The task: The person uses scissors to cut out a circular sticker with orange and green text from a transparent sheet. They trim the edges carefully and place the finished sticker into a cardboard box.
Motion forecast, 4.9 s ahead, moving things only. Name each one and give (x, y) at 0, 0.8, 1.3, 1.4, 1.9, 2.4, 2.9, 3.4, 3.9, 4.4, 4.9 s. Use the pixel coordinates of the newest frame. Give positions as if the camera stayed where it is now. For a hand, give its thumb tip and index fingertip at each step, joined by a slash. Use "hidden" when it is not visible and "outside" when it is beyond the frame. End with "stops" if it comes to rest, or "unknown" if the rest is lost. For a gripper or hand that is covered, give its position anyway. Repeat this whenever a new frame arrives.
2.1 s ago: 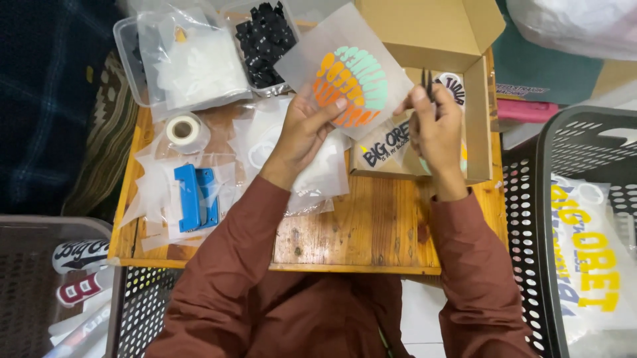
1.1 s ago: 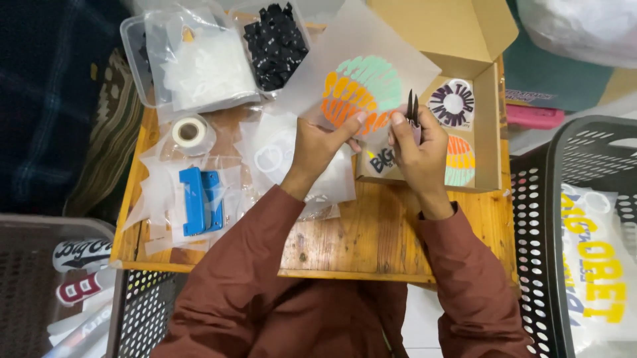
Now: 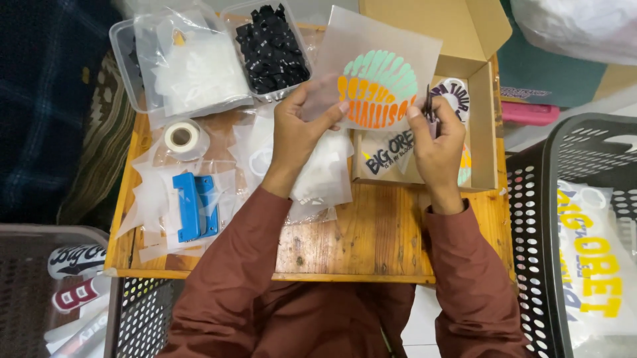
transparent sheet with round orange and green text sticker: (376, 84) (377, 109) (363, 82) (367, 85) (367, 87) (360, 65) (377, 84) (378, 92) (325, 61) (344, 75) (345, 73)
small black-bladed snip scissors: (430, 109) (437, 109) (430, 113) (435, 111) (440, 107) (438, 107) (448, 102) (448, 103) (428, 112) (379, 129) (377, 127)
left hand: (351, 102)/(336, 81) (343, 107)/(323, 72) (336, 96)/(326, 83) (347, 109)/(330, 82) (332, 94)/(319, 87) (319, 84)/(305, 94) (349, 105)/(335, 76) (342, 104)/(335, 80) (325, 87)/(312, 70) (349, 102)/(328, 82) (343, 100)/(325, 81)
right hand: (413, 106)/(411, 111) (409, 111)/(417, 104) (399, 116)/(406, 102) (408, 111)/(413, 99) (414, 109)/(422, 97) (420, 106)/(418, 98) (423, 104)/(426, 106) (425, 100)/(426, 106) (448, 100)/(416, 98) (386, 128)/(370, 137) (384, 126)/(377, 152)

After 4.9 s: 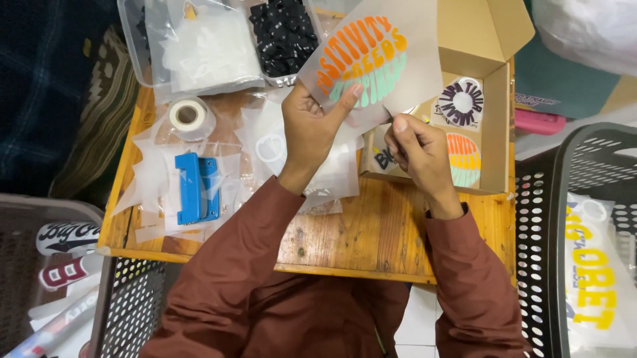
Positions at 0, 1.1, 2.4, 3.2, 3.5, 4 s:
transparent sheet with round orange and green text sticker: (366, 58) (372, 66) (370, 68) (380, 74) (385, 82) (365, 86)
small black-bladed snip scissors: (392, 119) (395, 118) (395, 119) (440, 109) (447, 106) (434, 114)
left hand: (362, 87)/(344, 66) (371, 94)/(354, 71) (370, 97)/(351, 74) (385, 101)/(363, 66) (362, 95)/(357, 72) (374, 111)/(367, 105)
right hand: (400, 119)/(390, 146) (402, 116)/(397, 150) (400, 118)/(396, 150) (424, 106)/(418, 117) (428, 105)/(428, 120) (447, 101)/(418, 99)

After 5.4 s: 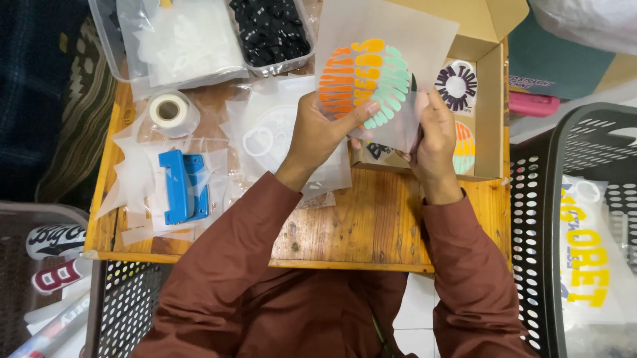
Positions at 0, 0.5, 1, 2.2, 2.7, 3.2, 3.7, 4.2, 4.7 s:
transparent sheet with round orange and green text sticker: (370, 78) (373, 87) (373, 88) (376, 89) (377, 92) stops
left hand: (378, 106)/(373, 102) (386, 115)/(381, 106) (387, 118)/(382, 107) (390, 119)/(384, 107) (389, 121)/(387, 109) (388, 124)/(384, 110) (384, 126)/(381, 111) stops
right hand: (423, 102)/(404, 84) (429, 97)/(412, 81) (431, 94)/(413, 85) (430, 96)/(412, 90) (431, 96)/(412, 90) (431, 101)/(415, 95) (429, 99)/(415, 102) (430, 93)/(420, 103) (429, 92)/(421, 101)

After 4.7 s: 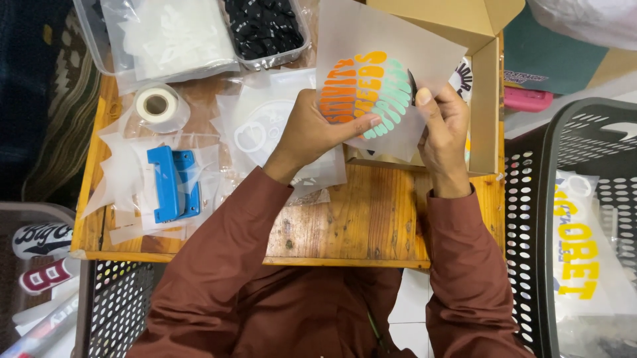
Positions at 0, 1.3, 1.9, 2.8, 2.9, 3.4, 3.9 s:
transparent sheet with round orange and green text sticker: (370, 88) (362, 100) (363, 102) (345, 85) (345, 85) (366, 109) (372, 114)
small black-bladed snip scissors: (414, 92) (404, 93) (404, 94) (437, 107) (453, 106) (413, 109) (411, 100)
left hand: (380, 121)/(375, 109) (367, 98)/(367, 106) (369, 98)/(368, 105) (351, 82)/(353, 85) (350, 81)/(349, 97) (371, 109)/(368, 113) (380, 110)/(377, 115)
right hand: (425, 86)/(416, 95) (416, 95)/(407, 101) (415, 94)/(407, 99) (442, 92)/(433, 88) (460, 95)/(441, 96) (420, 97)/(405, 110) (416, 92)/(425, 126)

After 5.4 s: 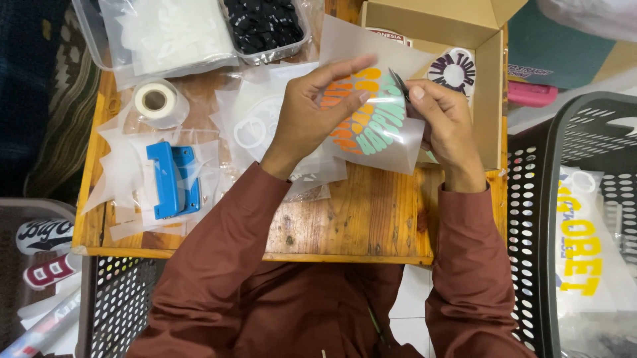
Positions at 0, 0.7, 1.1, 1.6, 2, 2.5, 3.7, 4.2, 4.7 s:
transparent sheet with round orange and green text sticker: (367, 104) (369, 109) (369, 110) (369, 114) (370, 119) (369, 121) (365, 132) (363, 138) (362, 143)
small black-bladed snip scissors: (406, 93) (406, 93) (406, 94) (406, 97) (407, 100) (406, 103) (401, 111) (399, 115) (396, 119)
left hand: (366, 94)/(370, 62) (372, 101)/(367, 51) (372, 102)/(367, 51) (375, 107)/(374, 56) (376, 111)/(377, 59) (376, 115)/(379, 63) (372, 126)/(382, 77) (374, 134)/(387, 84) (375, 140)/(389, 91)
right hand: (414, 89)/(395, 96) (414, 89)/(422, 123) (412, 91)/(409, 119) (412, 96)/(414, 127) (413, 98)/(407, 124) (412, 100)/(392, 105) (407, 108)/(395, 120) (408, 112)/(390, 109) (405, 117)/(386, 117)

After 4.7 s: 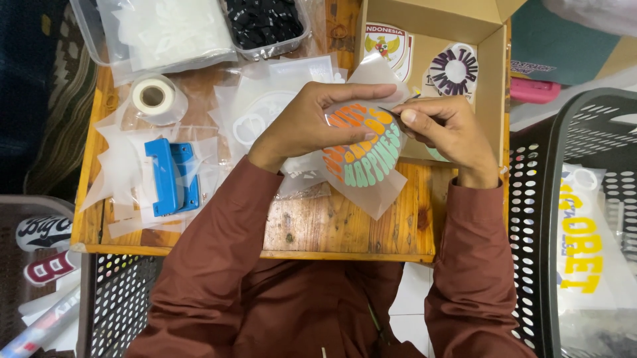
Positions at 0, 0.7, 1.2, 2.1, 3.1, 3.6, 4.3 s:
left hand: (376, 136)/(390, 87) (376, 137)/(392, 90) (372, 114)/(381, 71) (374, 118)/(384, 73) (375, 123)/(386, 78) (374, 127)/(387, 83) (374, 130)/(389, 87)
right hand: (406, 113)/(387, 114) (404, 115)/(385, 115) (411, 103)/(391, 99) (407, 104)/(391, 105) (406, 107)/(388, 103) (406, 109)/(389, 105) (403, 110)/(383, 110)

